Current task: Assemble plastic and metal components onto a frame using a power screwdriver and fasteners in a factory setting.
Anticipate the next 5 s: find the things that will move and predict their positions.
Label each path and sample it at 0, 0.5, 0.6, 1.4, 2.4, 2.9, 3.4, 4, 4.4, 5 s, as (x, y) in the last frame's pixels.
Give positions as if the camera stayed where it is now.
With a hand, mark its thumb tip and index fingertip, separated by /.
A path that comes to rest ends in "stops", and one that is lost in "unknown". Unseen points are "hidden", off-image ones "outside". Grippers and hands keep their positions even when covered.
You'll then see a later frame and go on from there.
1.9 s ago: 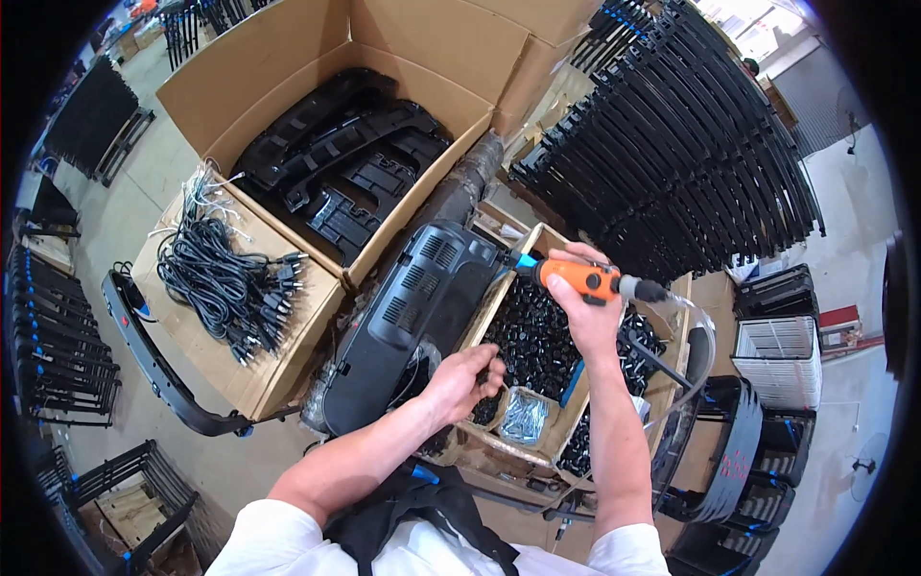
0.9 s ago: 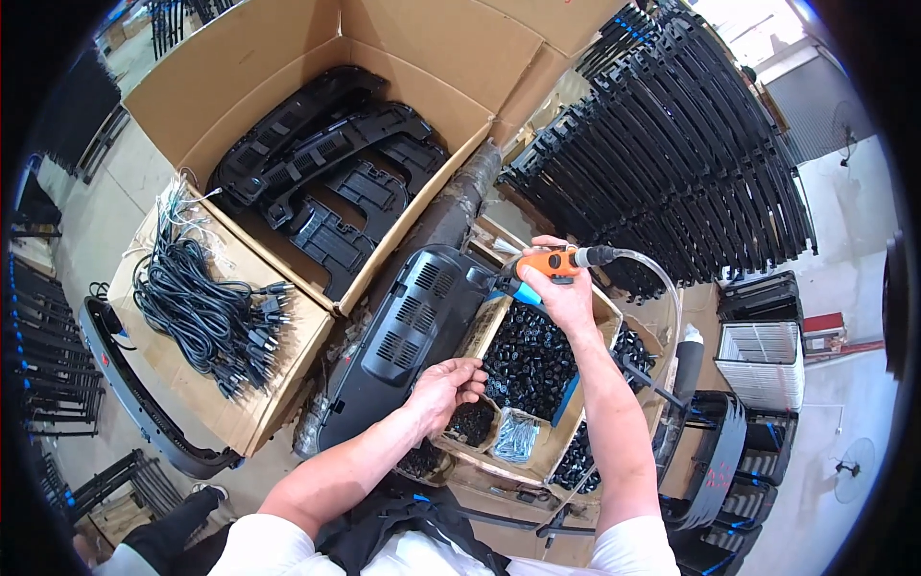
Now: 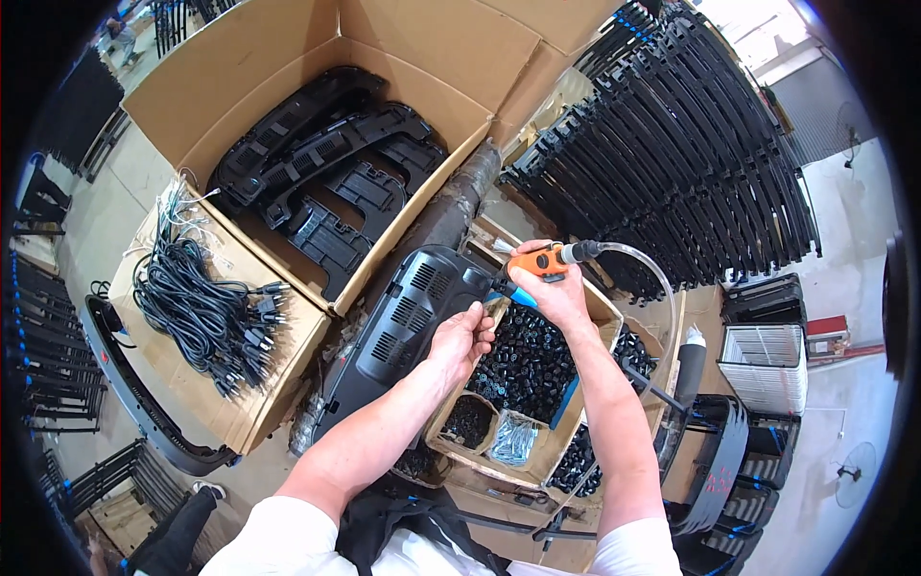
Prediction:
orange power screwdriver: (544, 262) (551, 274) (553, 273) (522, 236) (506, 240) (493, 284) (468, 253) (444, 248) (440, 235) (568, 362)
left hand: (477, 305)/(486, 315) (467, 274)/(478, 280) (467, 272)/(477, 278) (478, 314)/(492, 316) (450, 307)/(463, 316) (417, 281)/(433, 286) (429, 308)/(447, 310) (427, 383)/(442, 383) (401, 399)/(419, 402) (434, 464)/(438, 468)
right hand: (515, 273)/(523, 255) (521, 281)/(534, 245) (521, 281)/(534, 244) (491, 248)/(503, 216) (478, 252)/(489, 221) (458, 300)/(468, 254) (434, 265)/(447, 227) (417, 264)/(424, 241) (415, 253)/(424, 223) (521, 365)/(548, 318)

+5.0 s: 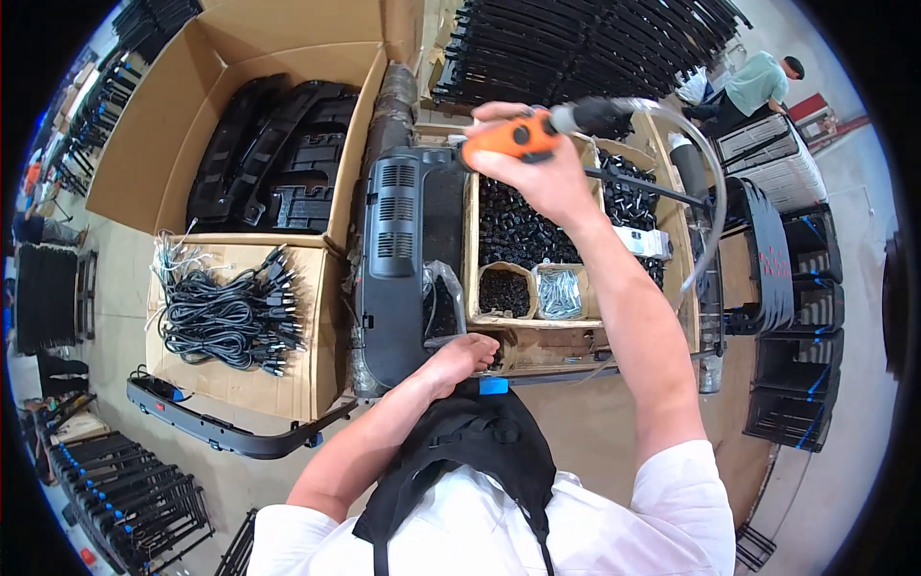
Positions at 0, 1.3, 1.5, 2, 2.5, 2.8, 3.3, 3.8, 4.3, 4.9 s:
orange power screwdriver: (518, 137) (631, 278) (591, 244) (572, 229) stops
small black plastic knobs: hidden hidden hidden (495, 335) (509, 330) (507, 335) (496, 337) (469, 327) (441, 330) (417, 330)
silver bolts: hidden hidden hidden hidden hidden (548, 291) (508, 313) (473, 314) hidden hidden
left hand: (490, 338)/(498, 345) (474, 250)/(467, 242) (496, 246)/(482, 239) (478, 311)/(501, 324) (503, 313)/(512, 311) (508, 309)/(516, 310) (497, 315)/(505, 320) (463, 316)/(477, 319) (424, 324)/(443, 326) (411, 371)/(416, 362)
right hand: (480, 159)/(483, 119) (611, 277)/(618, 256) (572, 244)/(579, 229) (542, 297)/(546, 296) (537, 299)/(542, 298) (545, 289)/(544, 291) (509, 311)/(513, 311) (486, 319)/(476, 311) (442, 336)/(433, 319) (381, 321)/(374, 307)

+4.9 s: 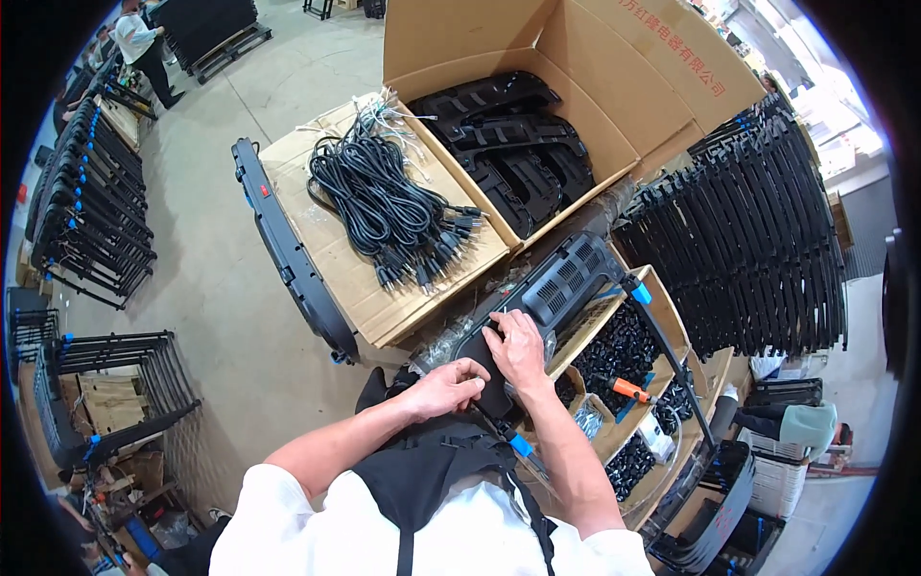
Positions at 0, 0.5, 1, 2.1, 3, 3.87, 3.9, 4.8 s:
silver bolts: hidden (518, 343) (535, 356) hidden hidden hidden hidden hidden
left hand: (483, 385)/(484, 381) (499, 347)/(505, 349) (522, 350)/(527, 362) (505, 367)/(513, 377) (537, 400)/(536, 408) (554, 398)/(551, 407) (555, 398)/(551, 407) (561, 381)/(563, 389)
right hand: (492, 331)/(495, 318) (534, 345)/(528, 337) (544, 352)/(540, 344) (560, 259)/(561, 246) (544, 384)/(545, 371) (546, 379)/(545, 373) (546, 379)/(545, 374) (574, 390)/(574, 383)

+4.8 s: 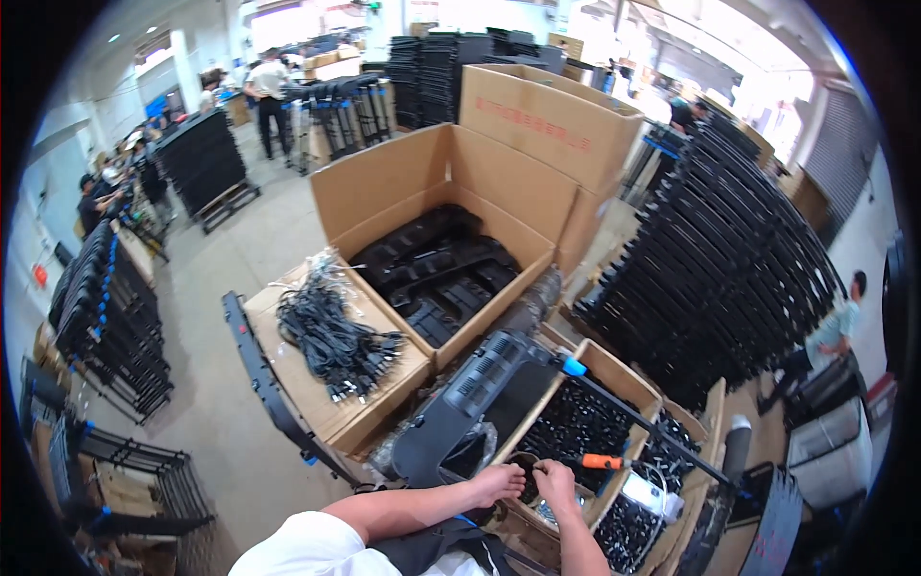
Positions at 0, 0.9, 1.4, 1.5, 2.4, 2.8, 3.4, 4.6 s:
orange power screwdriver: (602, 461) (602, 461) (588, 451) (593, 451) (533, 399) (524, 380) (516, 331) (505, 319)
left hand: (518, 466)/(525, 474) (526, 478)/(537, 482) (483, 470)/(493, 471) (481, 463)/(490, 462) (485, 398)/(497, 401) (486, 384)/(499, 386) (494, 411)/(505, 416) (479, 384)/(490, 389)
right hand: (535, 472)/(535, 467) (591, 464)/(593, 467) (570, 447)/(584, 443) (574, 450)/(588, 442) (526, 409)/(548, 391) (517, 391)/(540, 373) (509, 340)/(528, 324) (499, 332)/(513, 314)

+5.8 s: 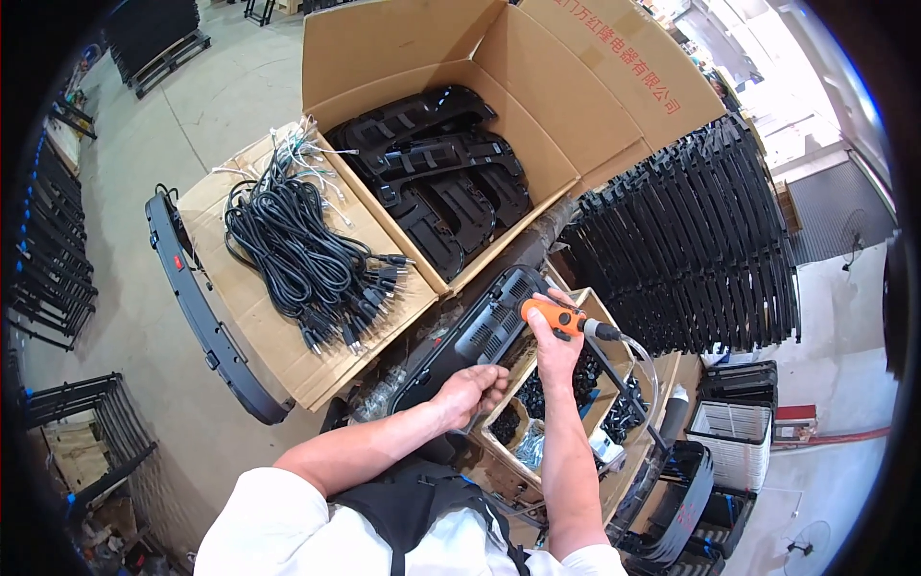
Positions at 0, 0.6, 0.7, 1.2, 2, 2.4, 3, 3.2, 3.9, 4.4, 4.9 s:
orange power screwdriver: (557, 317) (541, 288) (544, 288) (537, 405) (519, 408) (499, 392) (479, 380) (476, 379) (508, 431) (503, 429) (475, 421)
left hand: (491, 369)/(504, 374) (479, 391)/(489, 398) (476, 391)/(486, 398) (446, 367)/(458, 373) (447, 391)/(463, 391) (438, 403)/(451, 413) (431, 408)/(442, 412) (434, 411)/(445, 413) (420, 394)/(434, 395) stops
right hand: (532, 314)/(552, 292) (515, 291)/(526, 278) (516, 289)/(528, 273) (511, 403)/(531, 370) (492, 411)/(511, 379) (473, 394)/(490, 362) (452, 385)/(459, 358) (452, 385)/(461, 356) (482, 435)/(501, 399) (477, 434)/(494, 398) (452, 421)/(466, 389)

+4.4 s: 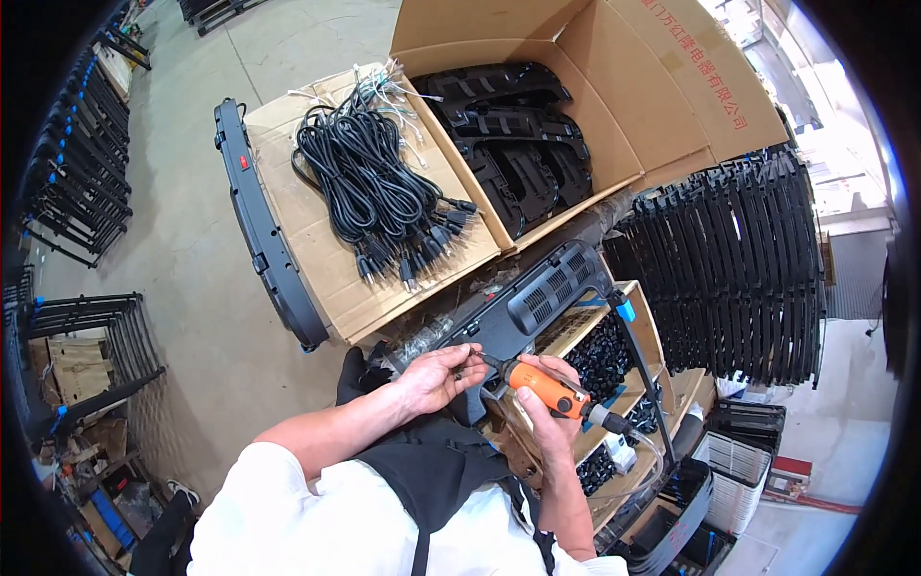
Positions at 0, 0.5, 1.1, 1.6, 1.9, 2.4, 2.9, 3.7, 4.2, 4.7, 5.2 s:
orange power screwdriver: (550, 390) (523, 376) (518, 368) (580, 520) (522, 563) (503, 470) (505, 452) (505, 452) (505, 452) (505, 452) hidden
black metal frame with vented plastic cover: (520, 310) (520, 310) (520, 310) (520, 310) (520, 310) (520, 310) (520, 310) (507, 304) (494, 295) (93, 186) (256, 77)
left hand: (464, 346)/(478, 351) (462, 345)/(478, 347) (466, 363)/(481, 363) (534, 379)/(543, 391) (559, 390)/(558, 395) (500, 460)/(470, 446) (497, 445)/(467, 437) (494, 470)/(480, 450) (468, 462)/(475, 469) (139, 418)/(175, 399) (119, 241)/(125, 217)
right hand: (520, 393)/(543, 359) (496, 375)/(516, 345) (491, 372)/(508, 341) (557, 520)/(577, 509) (501, 556)/(516, 554) (506, 476)/(499, 468) (485, 504)/(476, 506) (633, 332)/(629, 340) (737, 374)/(735, 369) unknown

